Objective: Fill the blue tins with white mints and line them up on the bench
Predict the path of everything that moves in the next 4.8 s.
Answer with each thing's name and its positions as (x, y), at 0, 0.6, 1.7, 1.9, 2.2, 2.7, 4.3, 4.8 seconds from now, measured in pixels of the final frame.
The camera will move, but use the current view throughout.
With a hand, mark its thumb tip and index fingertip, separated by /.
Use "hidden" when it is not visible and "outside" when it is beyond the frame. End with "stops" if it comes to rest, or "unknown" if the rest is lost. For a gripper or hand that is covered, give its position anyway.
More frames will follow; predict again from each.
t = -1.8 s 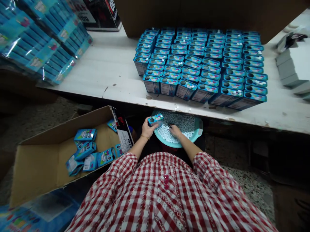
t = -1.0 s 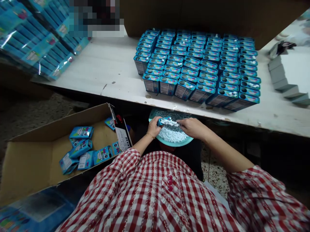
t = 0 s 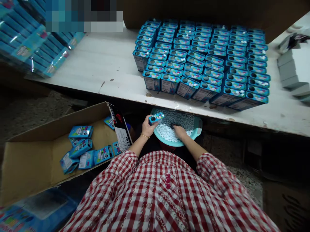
blue mint tin: (156, 119) (157, 119) (165, 123) (164, 123) (158, 120) (153, 119) (156, 121) (159, 122)
narrow metal scoop: (172, 126) (178, 121) (174, 125) (176, 124) (177, 128) (172, 122) (174, 127) (176, 124)
left hand: (158, 123)/(154, 117) (159, 123)/(155, 117) (164, 126)/(165, 121) (163, 126)/(164, 120) (158, 124)/(155, 118) (155, 123)/(150, 117) (157, 125)/(155, 119) (159, 125)/(157, 119)
right hand: (173, 129)/(171, 125) (184, 129)/(181, 123) (182, 128)/(178, 125) (188, 129)/(182, 125) (183, 131)/(181, 129) (178, 129)/(176, 124) (176, 130)/(174, 127) (186, 131)/(180, 126)

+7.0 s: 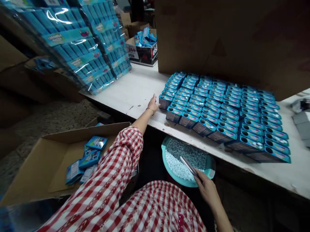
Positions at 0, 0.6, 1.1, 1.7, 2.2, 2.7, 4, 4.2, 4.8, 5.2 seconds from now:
blue mint tin: (106, 174) (106, 174) (110, 157) (153, 192) (160, 165) (176, 151) (167, 147) (164, 146) (176, 153) (176, 152)
narrow metal scoop: (189, 166) (184, 162) (186, 163) (197, 164) (183, 157) (193, 156) (182, 159) (177, 156) (187, 156) (186, 156)
left hand: (161, 107)/(158, 97) (114, 162)/(114, 155) (113, 159)/(115, 149) (154, 207)/(161, 174) (161, 164)/(160, 155) (176, 156)/(176, 147) (167, 152)/(165, 144) (165, 151)/(163, 143) (174, 157)/(177, 149) (173, 157)/(177, 149)
right hand: (195, 177)/(192, 169) (189, 172)/(189, 164) (192, 172)/(191, 165) (203, 171)/(198, 167) (181, 158)/(179, 156) (200, 166)/(196, 158) (183, 163)/(182, 160) (182, 161)/(181, 157) (195, 163)/(190, 156) (194, 160)/(191, 159)

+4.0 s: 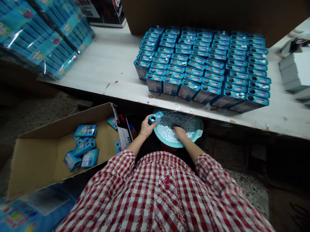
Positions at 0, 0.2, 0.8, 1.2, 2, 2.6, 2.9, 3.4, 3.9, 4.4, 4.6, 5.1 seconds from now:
blue mint tin: (155, 118) (153, 117) (165, 121) (166, 121) (158, 118) (163, 121) (166, 122) (159, 120) (153, 118) (166, 122) (166, 123) (158, 120)
narrow metal scoop: (173, 127) (169, 125) (175, 121) (173, 121) (175, 121) (176, 122) (173, 123) (180, 129) (172, 123) (174, 123) (173, 123) (176, 129)
left hand: (157, 123)/(154, 115) (154, 122)/(151, 115) (164, 126)/(166, 118) (164, 126)/(167, 118) (159, 123)/(157, 116) (163, 126)/(163, 118) (164, 126)/(166, 119) (159, 124)/(158, 117) (154, 123)/(152, 116) (164, 127)/(166, 119) (164, 127)/(166, 120) (158, 125)/(157, 118)
right hand: (175, 130)/(174, 128) (174, 128)/(173, 126) (183, 125)/(179, 120) (181, 122)/(179, 123) unknown

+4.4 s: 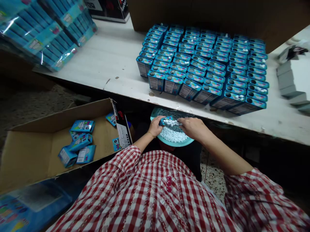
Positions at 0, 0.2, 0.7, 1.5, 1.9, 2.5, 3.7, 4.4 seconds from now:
blue mint tin: (165, 121) (165, 121) (158, 118) (164, 121) (165, 122) (136, 98) (142, 72) (142, 72)
narrow metal scoop: (173, 122) (173, 122) (174, 128) (174, 124) (181, 125) (182, 129) (178, 126) (177, 128)
left hand: (163, 125)/(166, 118) (164, 125)/(166, 118) (157, 123)/(157, 116) (160, 126)/(164, 118) (159, 127)/(165, 119) (140, 103)/(135, 95) (93, 100)/(83, 94) (120, 124)/(116, 113)
right hand: (180, 126)/(178, 122) (179, 125)/(179, 123) (177, 130)/(176, 128) (181, 128)/(178, 124) (189, 132)/(185, 126) (188, 134)/(185, 130) (181, 134)/(181, 130) (179, 135)/(181, 131)

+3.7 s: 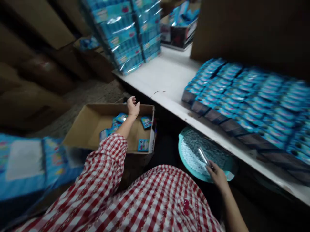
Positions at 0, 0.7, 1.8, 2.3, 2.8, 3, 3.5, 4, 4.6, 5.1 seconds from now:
blue mint tin: (146, 122) (148, 124) (181, 147) (181, 142) (193, 142) (199, 147) (199, 149) (191, 141) (196, 144) (197, 145)
narrow metal scoop: (204, 157) (202, 158) (206, 155) (196, 154) (208, 153) (207, 155) (208, 154) (197, 152) (207, 153) (205, 152)
left hand: (140, 104)/(137, 97) (149, 129)/(149, 118) (177, 147)/(177, 142) (179, 147)/(176, 138) (189, 146)/(188, 138) (192, 149)/(195, 143) (191, 150)/(195, 144) (186, 145)/(186, 137) (190, 147)/(192, 140) (189, 148)/(193, 141)
right hand: (207, 167)/(207, 162) (204, 167)/(205, 163) (207, 160)/(204, 157) (192, 155)/(194, 153) (214, 165)/(211, 156) (214, 166)/(210, 156) (217, 162)/(215, 159) (196, 156)/(195, 152) (214, 163)/(210, 155) (216, 160)/(211, 157)

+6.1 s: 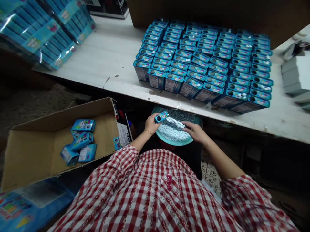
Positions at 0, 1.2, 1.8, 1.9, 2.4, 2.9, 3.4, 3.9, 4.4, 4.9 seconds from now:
blue mint tin: (161, 117) (158, 116) (161, 117) (163, 118) (164, 118) (161, 118) (162, 117) (150, 107) (139, 77) (140, 78)
narrow metal scoop: (176, 122) hidden (175, 121) (172, 121) (171, 121) (173, 118) (169, 119) (164, 112) (182, 127) (173, 129)
left hand: (160, 122)/(160, 115) (158, 121)/(156, 115) (161, 122)/(161, 115) (163, 122)/(163, 115) (163, 123)/(163, 116) (164, 123)/(161, 116) (164, 121)/(161, 115) (152, 111)/(149, 105) (141, 82)/(136, 72) (141, 90)/(131, 81)

